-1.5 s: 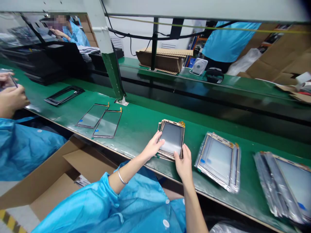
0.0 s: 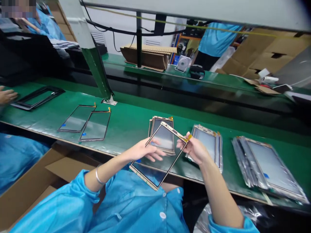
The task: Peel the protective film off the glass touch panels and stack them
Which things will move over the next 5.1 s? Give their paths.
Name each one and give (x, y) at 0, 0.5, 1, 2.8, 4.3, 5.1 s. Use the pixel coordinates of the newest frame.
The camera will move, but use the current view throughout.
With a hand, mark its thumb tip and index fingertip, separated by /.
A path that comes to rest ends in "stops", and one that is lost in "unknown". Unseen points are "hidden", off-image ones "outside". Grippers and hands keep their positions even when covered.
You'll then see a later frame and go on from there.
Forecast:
glass touch panel: (159, 155) (150, 167) (147, 178) (152, 136) (152, 139) (151, 144)
left hand: (160, 148)/(159, 145) (154, 163)/(156, 160) (152, 176)/(156, 175) (146, 136)/(151, 128) (146, 146)/(147, 132) (147, 164)/(146, 146)
right hand: (188, 132)/(180, 140) (177, 151)/(175, 154) (175, 156)/(174, 161) (203, 192)/(200, 193) (173, 171)/(174, 169) (174, 169)/(174, 170)

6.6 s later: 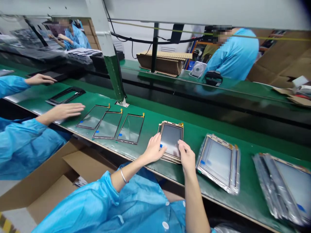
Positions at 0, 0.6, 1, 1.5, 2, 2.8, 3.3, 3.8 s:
glass touch panel: (171, 140) (171, 141) (174, 143) (168, 145) (172, 145) (172, 142) (172, 142) (169, 152)
left hand: (167, 148)/(163, 135) (164, 135)/(165, 131) (166, 133)/(166, 129) (163, 136)/(169, 138) (168, 138)/(173, 138) (163, 139)/(164, 131) (167, 132)/(170, 131) (163, 147)/(169, 140)
right hand: (180, 144)/(179, 142) (186, 142)/(186, 139) (182, 141)/(183, 139) (180, 144)/(182, 140) (178, 144)/(179, 140) (179, 143)/(182, 142) (180, 139)/(184, 136) (200, 140)/(188, 144)

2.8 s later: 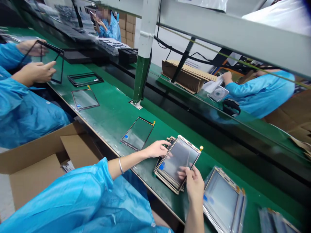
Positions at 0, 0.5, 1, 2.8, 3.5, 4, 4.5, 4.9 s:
glass touch panel: (179, 162) (179, 163) (176, 175) (162, 189) (163, 202) (173, 161) (188, 215) (186, 221)
left hand: (170, 156)/(172, 147) (178, 151)/(180, 151) (173, 168)/(178, 161) (160, 172)/(164, 175) (165, 203)/(168, 203) (169, 160)/(173, 150) (181, 213)/(187, 203) (173, 224)/(188, 215)
right hand: (187, 166)/(188, 165) (188, 162)/(191, 159) (215, 174)/(196, 172) unknown

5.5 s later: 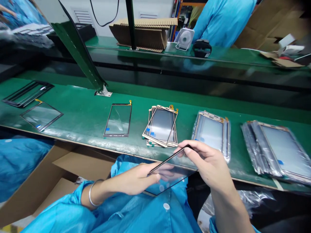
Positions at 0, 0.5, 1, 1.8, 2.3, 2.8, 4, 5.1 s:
glass touch panel: (170, 172) (168, 172) (170, 157) (176, 156) (163, 151) (162, 138) (159, 149) (86, 115)
left hand: (161, 178)/(174, 163) (161, 178)/(175, 164) (161, 168)/(173, 153) (164, 168)/(175, 152) (155, 150)/(161, 138) (154, 138)/(156, 125) (151, 149)/(156, 138) (82, 118)/(75, 111)
right hand: (184, 147)/(178, 147) (189, 147)/(179, 140) (185, 146)/(183, 148) (200, 153)/(199, 160) unknown

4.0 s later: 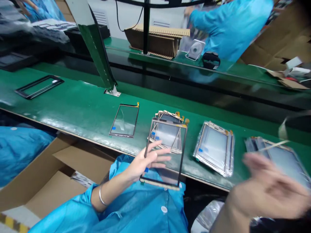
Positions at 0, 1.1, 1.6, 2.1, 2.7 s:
glass touch panel: (164, 153) (94, 112) (77, 113) stops
glass touch panel: (166, 131) (166, 131) (166, 131) (171, 134) (163, 160)
left hand: (158, 153)/(162, 142) (91, 114)/(85, 107) (105, 116)/(103, 108) (165, 134)/(167, 135) (153, 160)/(159, 160)

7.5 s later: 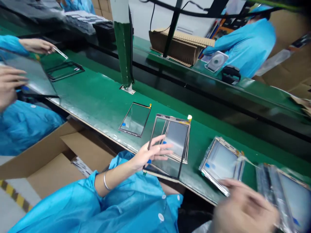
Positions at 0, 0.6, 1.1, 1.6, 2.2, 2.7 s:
glass touch panel: (167, 147) (168, 143) (134, 114) (86, 99) stops
left hand: (161, 148)/(166, 137) (159, 153)/(164, 139) (128, 117)/(126, 107) (90, 94)/(84, 90) (170, 144)/(168, 134) (184, 134)/(180, 131)
right hand: (218, 181)/(216, 179) (184, 178)/(185, 180) unknown

